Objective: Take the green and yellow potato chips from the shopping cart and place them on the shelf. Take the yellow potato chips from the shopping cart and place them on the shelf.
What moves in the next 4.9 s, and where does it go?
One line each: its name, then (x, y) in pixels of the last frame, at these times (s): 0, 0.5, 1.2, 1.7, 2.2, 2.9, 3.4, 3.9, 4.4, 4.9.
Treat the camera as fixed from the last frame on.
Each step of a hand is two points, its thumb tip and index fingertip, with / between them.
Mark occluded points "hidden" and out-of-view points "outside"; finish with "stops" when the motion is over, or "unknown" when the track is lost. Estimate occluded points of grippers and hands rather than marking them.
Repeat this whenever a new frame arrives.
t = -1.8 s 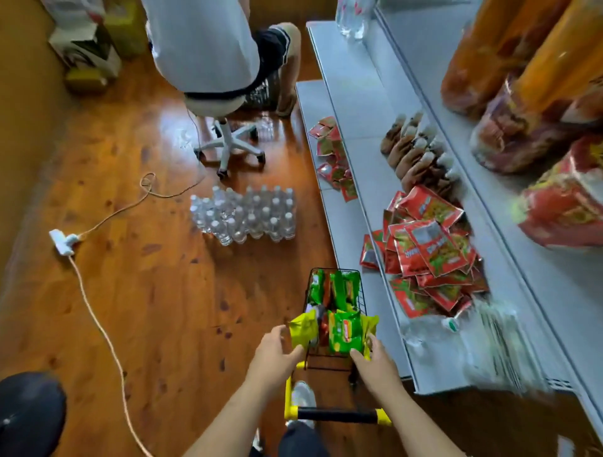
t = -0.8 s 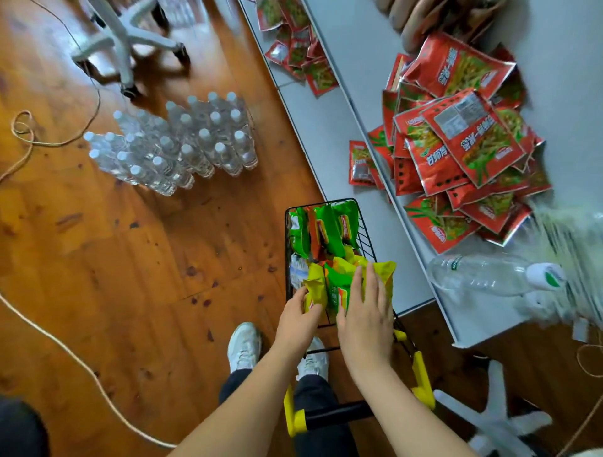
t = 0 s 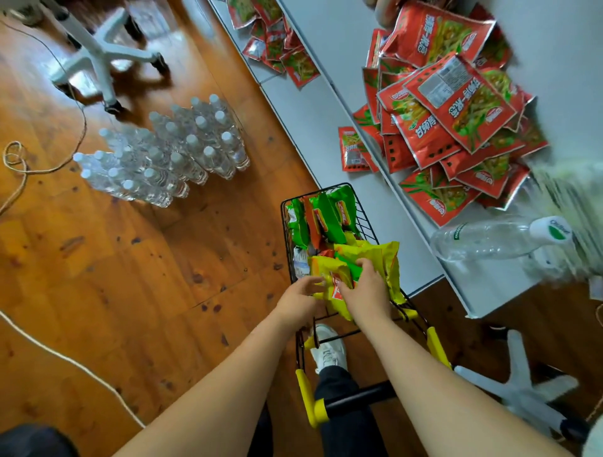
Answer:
green and yellow chip bags: (335, 280) (377, 341) hidden hidden hidden hidden hidden hidden hidden hidden
left hand: (317, 303)/(323, 279) (363, 347)/(403, 239) unknown
right hand: (339, 280)/(357, 261) (401, 352)/(406, 263) unknown

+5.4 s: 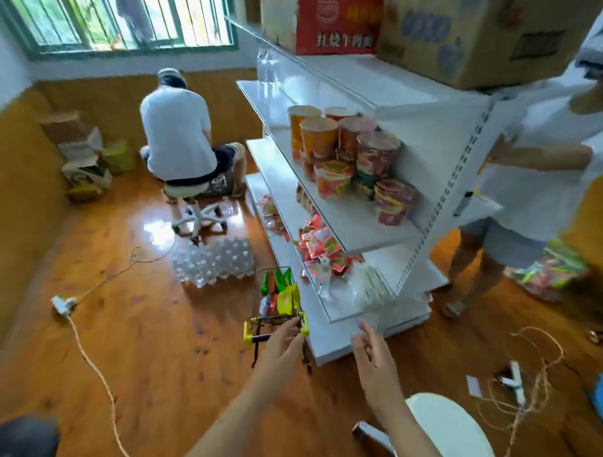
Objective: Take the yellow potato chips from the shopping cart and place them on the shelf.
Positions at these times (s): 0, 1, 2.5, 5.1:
yellow chip bags: (288, 299) (276, 287) (274, 245) hidden
left hand: (303, 331)/(302, 315) (265, 284)/(267, 276) (272, 245)/(277, 243) unknown
right hand: (353, 331)/(356, 316) (279, 287)/(300, 285) (277, 240)/(304, 232) unknown

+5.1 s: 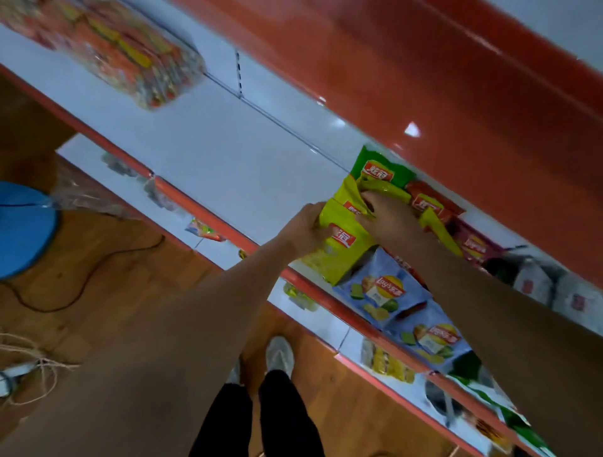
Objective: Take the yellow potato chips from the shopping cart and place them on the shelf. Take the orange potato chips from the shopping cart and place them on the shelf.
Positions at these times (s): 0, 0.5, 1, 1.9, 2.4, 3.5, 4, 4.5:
left hand: (333, 233)/(321, 221) (307, 254)/(288, 197) outside unknown

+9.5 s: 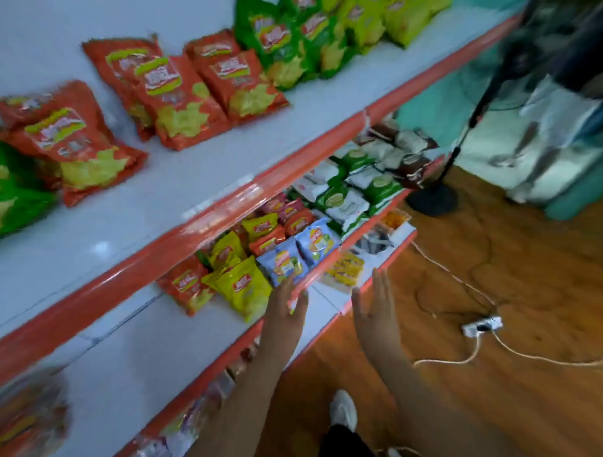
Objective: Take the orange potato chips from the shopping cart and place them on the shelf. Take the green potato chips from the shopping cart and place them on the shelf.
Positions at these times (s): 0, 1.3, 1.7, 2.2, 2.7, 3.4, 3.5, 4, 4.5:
left hand: (304, 291)/(296, 275) outside outside outside outside outside outside outside outside
right hand: (355, 289)/(376, 267) outside outside outside outside outside outside unknown

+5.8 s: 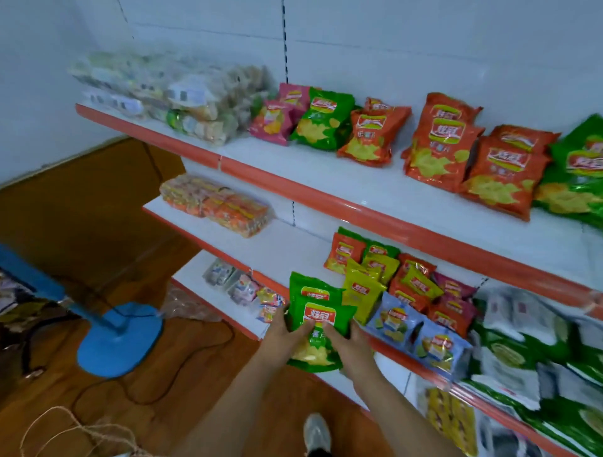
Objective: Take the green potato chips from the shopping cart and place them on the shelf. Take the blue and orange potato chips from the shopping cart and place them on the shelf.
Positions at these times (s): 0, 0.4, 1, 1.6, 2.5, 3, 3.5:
green chip bags: (317, 322) (314, 273) (321, 268) (329, 265) hidden hidden hidden
left hand: (312, 319)/(294, 304) (312, 273)/(303, 264) (322, 276)/(321, 268) (375, 311)/(377, 298) unknown
right hand: (321, 324)/(327, 317) (318, 279)/(324, 279) (326, 284)/(340, 282) (410, 349)/(436, 361) unknown

